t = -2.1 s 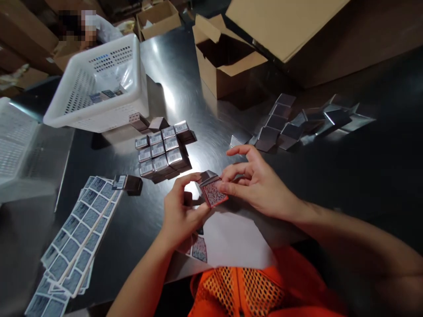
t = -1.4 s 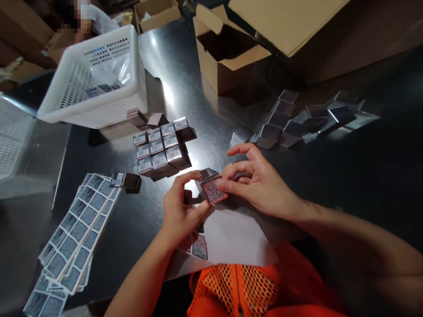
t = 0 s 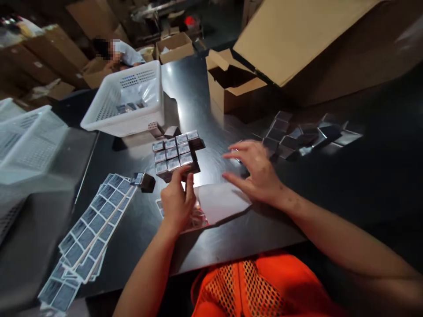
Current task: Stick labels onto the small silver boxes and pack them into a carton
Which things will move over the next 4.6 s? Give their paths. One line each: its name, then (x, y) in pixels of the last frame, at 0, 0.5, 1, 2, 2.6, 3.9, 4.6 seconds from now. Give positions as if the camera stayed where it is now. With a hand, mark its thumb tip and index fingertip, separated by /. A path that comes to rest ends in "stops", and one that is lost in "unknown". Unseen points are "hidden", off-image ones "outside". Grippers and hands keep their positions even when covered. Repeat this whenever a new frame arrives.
small silver box: (184, 150) (184, 150) (183, 150) (216, 185) stops
white label backing sheet: (210, 205) (218, 212) (226, 230) (243, 225) stops
square printed label: hidden (207, 201) (174, 135) (241, 176) (222, 185) (221, 185) (218, 186)
square printed label: hidden (209, 216) (200, 236) (227, 218) stops
left hand: (192, 174)/(191, 168) (186, 173)/(186, 172) (195, 181)/(195, 186) (211, 192)/(207, 172) (216, 191)/(209, 174) (215, 191)/(209, 174) (219, 195)/(210, 171)
right hand: (224, 174)/(223, 160) (214, 195)/(211, 195) (192, 165)/(178, 151) (245, 173)/(247, 165) (226, 182)/(234, 162) (225, 181)/(236, 163) (222, 187)/(221, 162)

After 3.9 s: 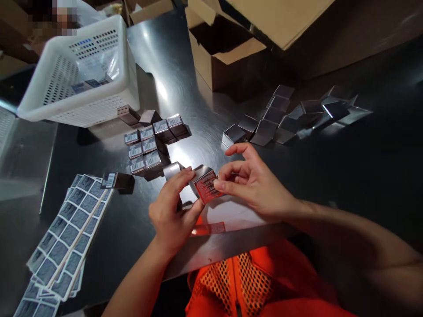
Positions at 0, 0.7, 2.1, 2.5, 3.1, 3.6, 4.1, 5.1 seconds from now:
small silver box: (206, 184) (205, 186) (198, 183) (209, 191) (209, 190) (211, 190) (209, 191) (243, 149)
white label backing sheet: (231, 217) (231, 217) (231, 217) (231, 217) (231, 217) (231, 217) (231, 217) (220, 213)
square printed label: (217, 228) (217, 228) (228, 183) (210, 196) (208, 194) (211, 194) (210, 196) hidden
left hand: (202, 192)/(193, 173) (207, 195)/(194, 169) (200, 194)/(184, 179) (204, 198)/(197, 180) (204, 200)/(198, 179) (204, 201)/(199, 180) (203, 202)/(194, 176) (169, 179)/(173, 169)
right hand: (212, 185)/(226, 157) (209, 191)/(209, 156) (238, 178)/(242, 161) (214, 188)/(223, 151) (212, 187)/(223, 154) (212, 187)/(223, 157) (215, 194)/(206, 158) (200, 204)/(189, 192)

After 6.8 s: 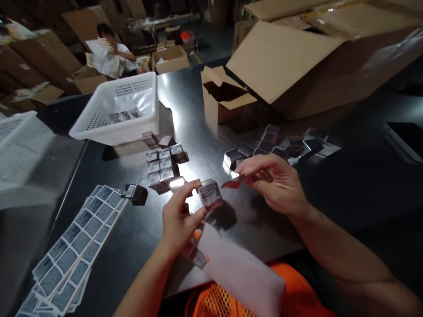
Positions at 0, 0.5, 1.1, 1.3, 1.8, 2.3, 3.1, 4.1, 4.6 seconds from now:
small silver box: (210, 195) (217, 201) (217, 202) (217, 202) (215, 205) (178, 181) (177, 177) (180, 176) (190, 185)
white label backing sheet: (237, 269) (237, 269) (237, 269) (237, 269) (237, 269) (215, 228) (223, 202) (226, 220) (242, 259)
square printed label: (233, 182) (221, 200) (221, 200) (221, 200) (220, 204) (179, 178) (178, 175) (180, 173) hidden
square printed label: hidden hidden hidden hidden hidden hidden hidden (196, 255) (229, 199)
left hand: (205, 203)/(198, 184) (209, 207)/(207, 188) (210, 207)/(208, 189) (210, 207)/(208, 189) (209, 209)/(207, 191) (185, 188)/(164, 177) (186, 184)/(166, 175) (191, 184)/(171, 173) unknown
right hand: (242, 179)/(245, 174) (224, 196)/(229, 176) (223, 195)/(232, 181) (223, 195)/(231, 177) (221, 194)/(232, 168) (202, 250)/(199, 221) (210, 212)/(201, 209) (212, 268)/(213, 275) (231, 189)/(226, 168)

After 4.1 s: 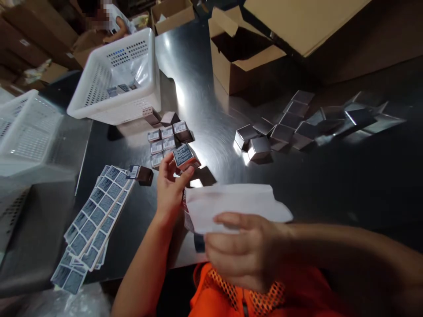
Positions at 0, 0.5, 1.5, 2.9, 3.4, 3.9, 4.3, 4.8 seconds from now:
small silver box: (184, 158) (196, 167) (221, 187) (222, 194) (253, 141) hidden hidden hidden
white label backing sheet: (235, 207) (252, 255) (252, 255) (252, 255) (252, 255) (216, 235) (210, 212) (218, 183)
square printed label: (200, 242) (240, 188) (227, 187) (224, 199) hidden hidden hidden hidden
square printed label: hidden hidden hidden hidden hidden hidden (182, 181) (188, 203)
right hand: (216, 259)/(218, 262) (243, 175)/(238, 149) (235, 178)/(245, 149) (228, 202)/(225, 162) (228, 165)/(224, 153) (234, 147)/(237, 125) (191, 186)/(186, 174) (194, 196)/(191, 197)

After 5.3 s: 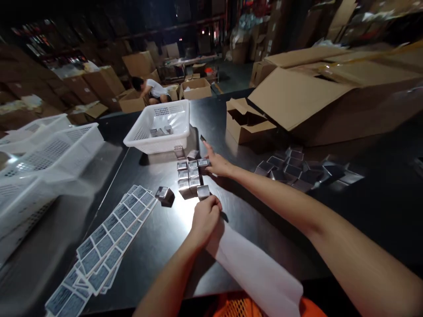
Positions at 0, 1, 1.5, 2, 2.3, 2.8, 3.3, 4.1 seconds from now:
small silver box: (204, 164) (234, 211) (238, 216) (238, 216) (238, 216) (238, 216) (238, 215) (234, 215)
white label backing sheet: (252, 266) (254, 275) stops
square printed label: (203, 139) (246, 207) (246, 210) (247, 210) (247, 210) (247, 210) (247, 209) (242, 212)
left hand: (215, 208)/(220, 210) (236, 214)/(233, 196) (240, 219)/(236, 199) (238, 219)/(237, 199) (236, 219)/(237, 199) (234, 218)/(237, 199) (238, 217)/(237, 199) (241, 218)/(234, 199)
right hand: (207, 167)/(204, 139) (250, 205)/(246, 179) (248, 209)/(249, 185) (248, 207)/(250, 186) (249, 208)/(251, 187) (248, 209)/(251, 187) (248, 209)/(252, 187) (245, 204)/(253, 184)

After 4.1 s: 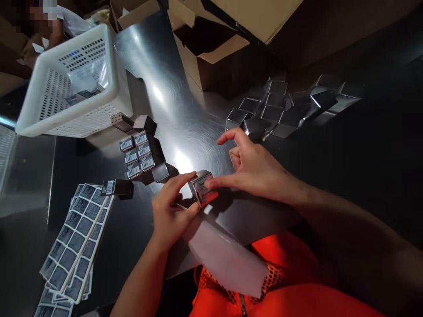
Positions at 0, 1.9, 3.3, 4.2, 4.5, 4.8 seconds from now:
small silver box: (203, 188) (175, 176) (205, 188) (204, 187) (204, 194) (211, 194)
square printed label: (206, 189) (175, 175) hidden hidden hidden hidden
square printed label: hidden (213, 226) (206, 190) (206, 189) (207, 199) (214, 202)
left hand: (207, 195)/(195, 175) (186, 183)/(166, 164) (205, 197)/(193, 179) (206, 196)/(190, 180) (207, 200)/(194, 182) unknown
right hand: (207, 181)/(216, 148) (216, 235)/(223, 243) (209, 185)/(210, 142) (209, 186)/(211, 147) (209, 191)/(210, 152) (214, 199)/(193, 156)

